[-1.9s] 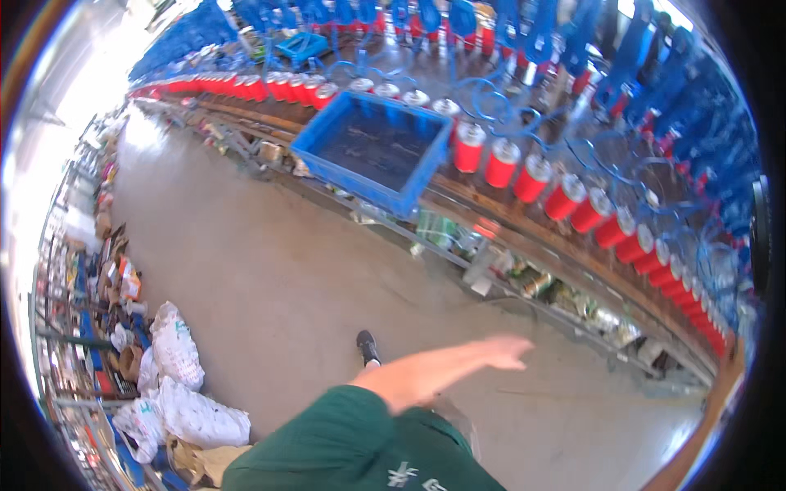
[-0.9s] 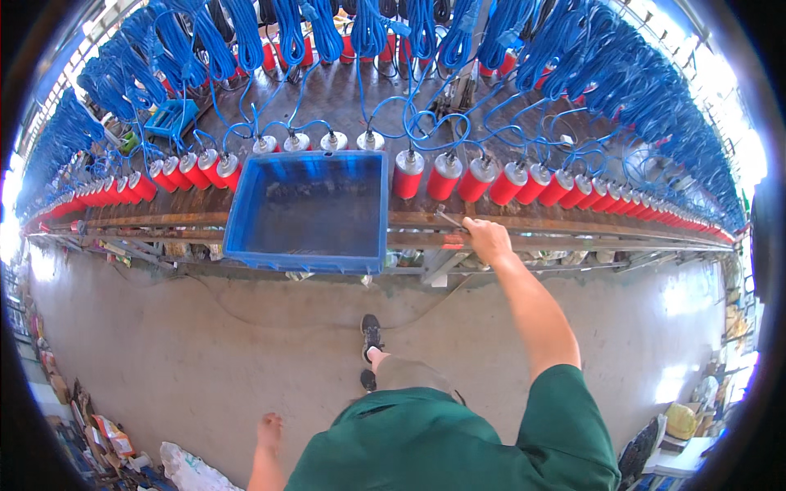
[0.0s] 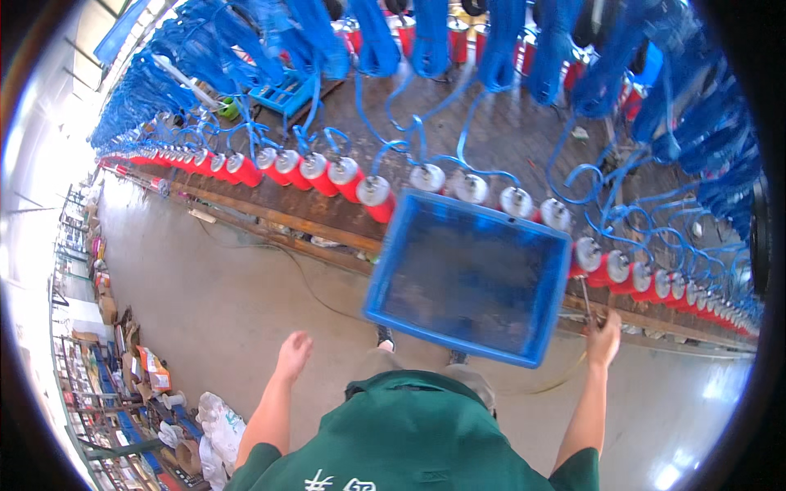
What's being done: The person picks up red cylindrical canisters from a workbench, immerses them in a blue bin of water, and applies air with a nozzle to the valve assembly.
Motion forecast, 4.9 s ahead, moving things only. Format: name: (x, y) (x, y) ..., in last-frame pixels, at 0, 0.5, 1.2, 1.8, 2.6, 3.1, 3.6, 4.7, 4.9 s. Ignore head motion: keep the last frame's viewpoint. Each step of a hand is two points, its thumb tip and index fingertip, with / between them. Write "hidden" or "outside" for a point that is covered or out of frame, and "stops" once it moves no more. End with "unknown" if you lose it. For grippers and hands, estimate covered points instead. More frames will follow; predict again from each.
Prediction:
red cylindrical canister with blue cord: (273, 166) (273, 166) (266, 182) (329, 245) (365, 255) stops
metal T-handled valve rod: hidden (517, 428) (477, 424) (503, 395) (426, 281) (429, 265) stops
left hand: (311, 336)/(307, 331) (290, 188)/(279, 178) (280, 182)/(264, 172) (307, 226)/(326, 226) (338, 228)/(361, 234) stops
right hand: (596, 316)/(608, 307) (517, 426)/(518, 423) (478, 427)/(481, 424) (508, 401)/(510, 397) (438, 293)/(438, 276) (441, 278)/(440, 261) (449, 271)/(445, 259) (463, 251)/(459, 285) (459, 253)/(456, 282)

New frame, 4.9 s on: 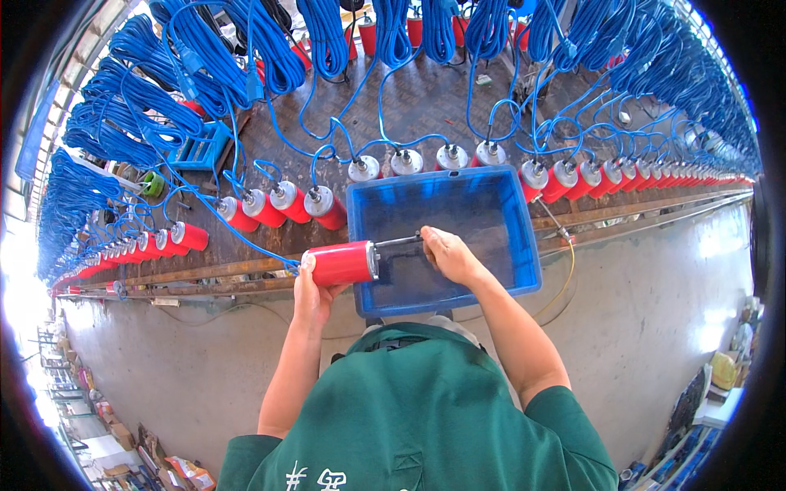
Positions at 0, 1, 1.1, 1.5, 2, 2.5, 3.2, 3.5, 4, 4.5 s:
metal T-handled valve rod: (403, 241) (403, 242) (404, 244) (407, 240) (402, 240) (394, 241) (391, 238) stops
right hand: (424, 223)/(433, 251) (417, 235)/(414, 226) (413, 232)/(410, 228) (419, 231)/(424, 245) (418, 225)/(412, 226) (415, 226)/(417, 228) (400, 223)/(412, 242) (402, 238)/(407, 223) (421, 234)/(423, 214) (542, 215)/(544, 211)

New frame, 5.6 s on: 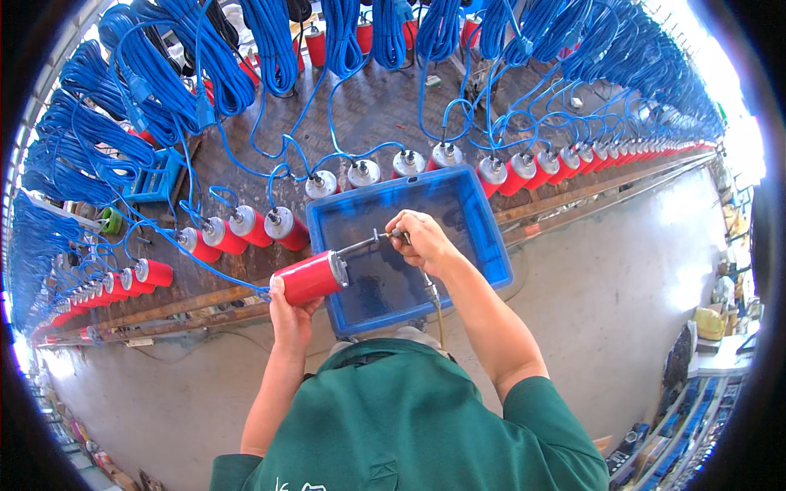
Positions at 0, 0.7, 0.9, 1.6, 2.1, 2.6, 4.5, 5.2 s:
red cylindrical canister with blue cord: (309, 279) (310, 279) (315, 276) (373, 247) (374, 252) stops
metal T-handled valve rod: (362, 244) (363, 245) (370, 242) (424, 237) (426, 249) stops
metal air nozzle with yellow hose: (418, 260) (414, 270) (447, 254) (526, 229) (503, 210) (508, 213) stops
left hand: (273, 273)/(293, 265) (276, 271)/(294, 265) (284, 269)/(298, 266) (362, 239)/(356, 237) (366, 268)/(355, 258) (376, 290)/(374, 275) (383, 294)/(380, 285) (384, 294)/(381, 285)
right hand: (399, 219)/(390, 224) (398, 224)/(392, 226) (432, 218)/(428, 211) (533, 240)/(532, 240) (513, 224)/(509, 213) (502, 231)/(507, 220) (500, 234)/(502, 224) (500, 234)/(503, 225)

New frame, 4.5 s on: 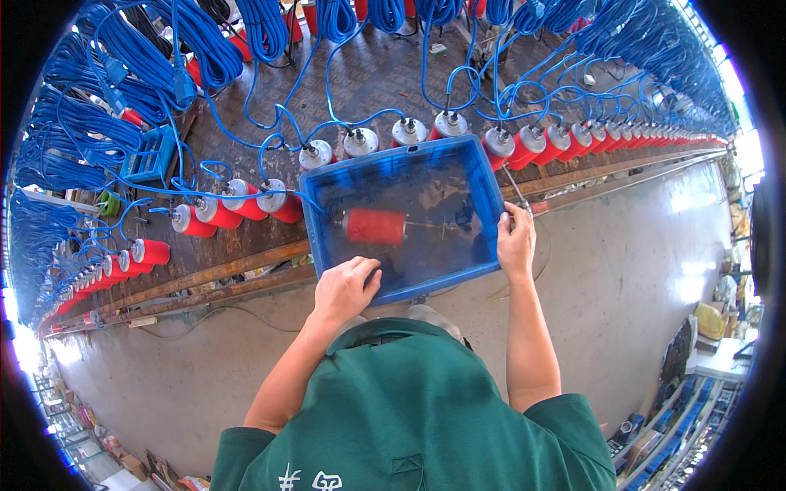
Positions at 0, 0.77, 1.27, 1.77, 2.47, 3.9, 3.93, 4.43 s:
red cylindrical canister with blue cord: (375, 227) (375, 227) (375, 227) (375, 227) (375, 227) (345, 233) (343, 235) (304, 258)
metal T-handled valve rod: (430, 225) (430, 225) (430, 225) (430, 225) (430, 225) (400, 225) (398, 226) (364, 234)
left hand: (380, 270)/(378, 261) (381, 270)/(379, 261) (381, 270)/(378, 260) (381, 271)/(378, 261) (381, 269)/(379, 258) (335, 252)/(363, 201) (334, 255)/(362, 204) (317, 274)/(327, 221)
right hand: (506, 211)/(508, 200) (506, 211)/(509, 201) (506, 210)/(508, 200) (506, 210)/(508, 202) (506, 212)/(508, 202) (420, 233)/(428, 218) (416, 236)/(424, 222) (376, 243)/(388, 238)

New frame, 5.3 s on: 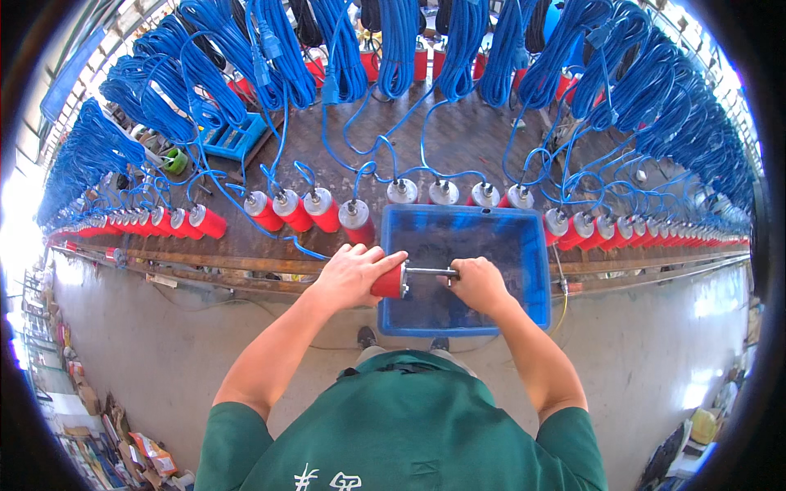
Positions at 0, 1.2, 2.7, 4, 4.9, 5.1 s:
red cylindrical canister with blue cord: (377, 277) (381, 277) (385, 273) (234, 225) stops
metal T-handled valve rod: (432, 271) (423, 270) (426, 268) (485, 283) (460, 301) (469, 306)
left hand: (378, 297)/(405, 250) (376, 296)/(405, 248) (380, 283)/(366, 237) (244, 221)/(224, 203) (283, 208)/(259, 190) (280, 219)/(259, 206)
right hand: (449, 281)/(456, 270) (419, 273)/(430, 267) (401, 283)/(406, 256) (457, 278)/(470, 262) (455, 306)/(459, 301) (462, 313)/(466, 308)

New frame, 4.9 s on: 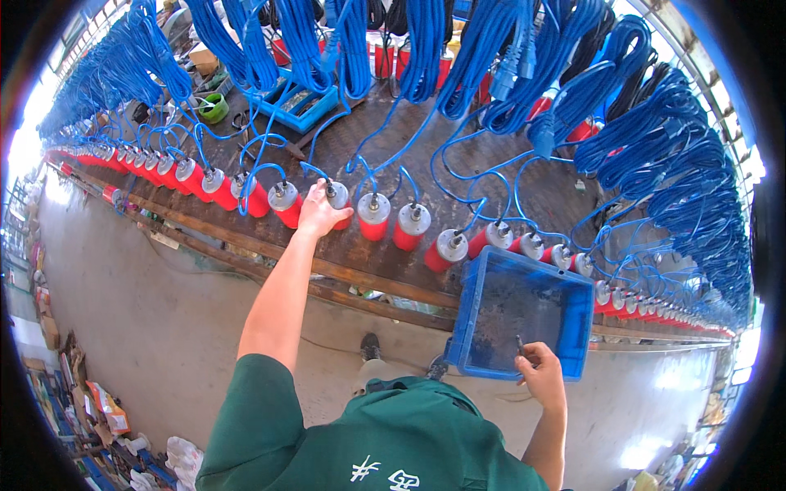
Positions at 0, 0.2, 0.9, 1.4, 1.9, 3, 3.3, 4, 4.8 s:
red cylindrical canister with blue cord: (335, 205) (336, 216) (454, 312) (464, 313) (459, 312) (449, 309) (448, 304) stops
metal T-handled valve rod: (522, 349) (528, 355) (525, 344) (513, 326) (507, 310) (497, 307) (490, 303) stops
left hand: (351, 205)/(326, 175) (348, 217)/(326, 195) (425, 291)/(424, 288) (432, 288)/(435, 287) (428, 284)/(432, 286) (420, 283)/(423, 281) (417, 276)/(420, 272) stops
right hand: (521, 354)/(523, 350) (525, 361)/(526, 357) (534, 355)/(536, 346) (524, 331)/(522, 317) (517, 314)/(516, 300) (521, 299)/(506, 315) (515, 291)/(503, 303) (512, 292)/(500, 308) (511, 289)/(502, 314)

